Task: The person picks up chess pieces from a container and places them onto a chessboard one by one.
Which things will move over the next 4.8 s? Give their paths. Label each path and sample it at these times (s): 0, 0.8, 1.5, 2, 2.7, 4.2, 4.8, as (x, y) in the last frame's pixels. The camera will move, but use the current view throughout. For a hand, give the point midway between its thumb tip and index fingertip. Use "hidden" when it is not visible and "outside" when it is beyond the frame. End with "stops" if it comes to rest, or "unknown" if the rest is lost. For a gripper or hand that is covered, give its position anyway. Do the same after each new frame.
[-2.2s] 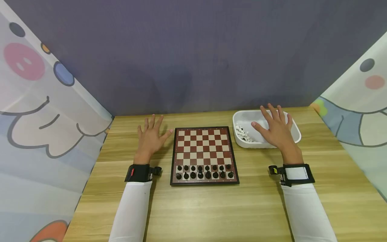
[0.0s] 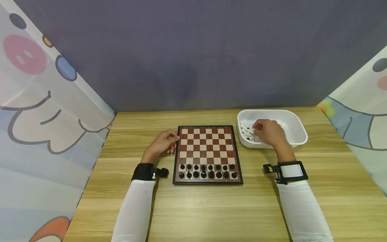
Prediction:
white chess bishop: hidden (250, 127) (248, 125) (241, 124) (224, 127) (216, 130) (216, 130)
right hand: (257, 130) (256, 126) (254, 123) (247, 122) (228, 125) (216, 127) (216, 127)

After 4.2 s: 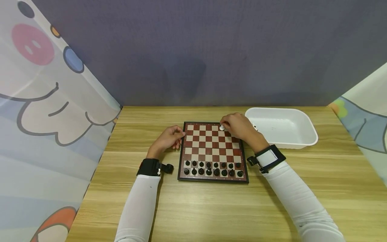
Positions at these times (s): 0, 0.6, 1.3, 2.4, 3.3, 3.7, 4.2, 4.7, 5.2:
right hand: (222, 124) (222, 124) (233, 119) (259, 126) (258, 130) (261, 128) (261, 126) (263, 121) (263, 118)

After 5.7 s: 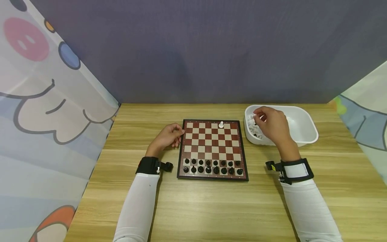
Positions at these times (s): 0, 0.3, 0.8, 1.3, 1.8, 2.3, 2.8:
white chess queen: (252, 116) (248, 116) (238, 115) (229, 116) (222, 119) (217, 121) (215, 123)
right hand: (258, 114) (254, 114) (244, 114) (234, 114) (226, 116) (220, 118) (216, 120)

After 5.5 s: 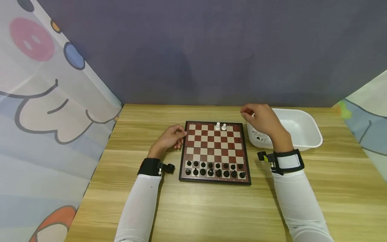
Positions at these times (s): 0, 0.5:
right hand: (243, 113) (255, 117)

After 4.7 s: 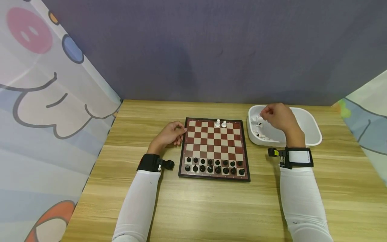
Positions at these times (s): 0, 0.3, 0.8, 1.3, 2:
white chess king: (257, 118) (255, 116) (248, 113) (233, 111) (216, 114)
right hand: (266, 115) (264, 113) (257, 110) (240, 106) (220, 109)

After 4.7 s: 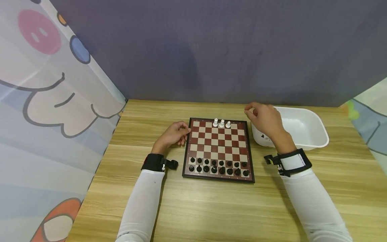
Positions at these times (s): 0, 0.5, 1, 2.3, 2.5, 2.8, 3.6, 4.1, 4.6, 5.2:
white chess pawn: hidden hidden hidden hidden (262, 132) (262, 131) (260, 129) (258, 128) (244, 127) (227, 130)
right hand: (247, 110) (265, 117) (268, 131) (265, 133) (265, 132) (266, 131) (265, 127) (263, 125) (247, 125) (229, 130)

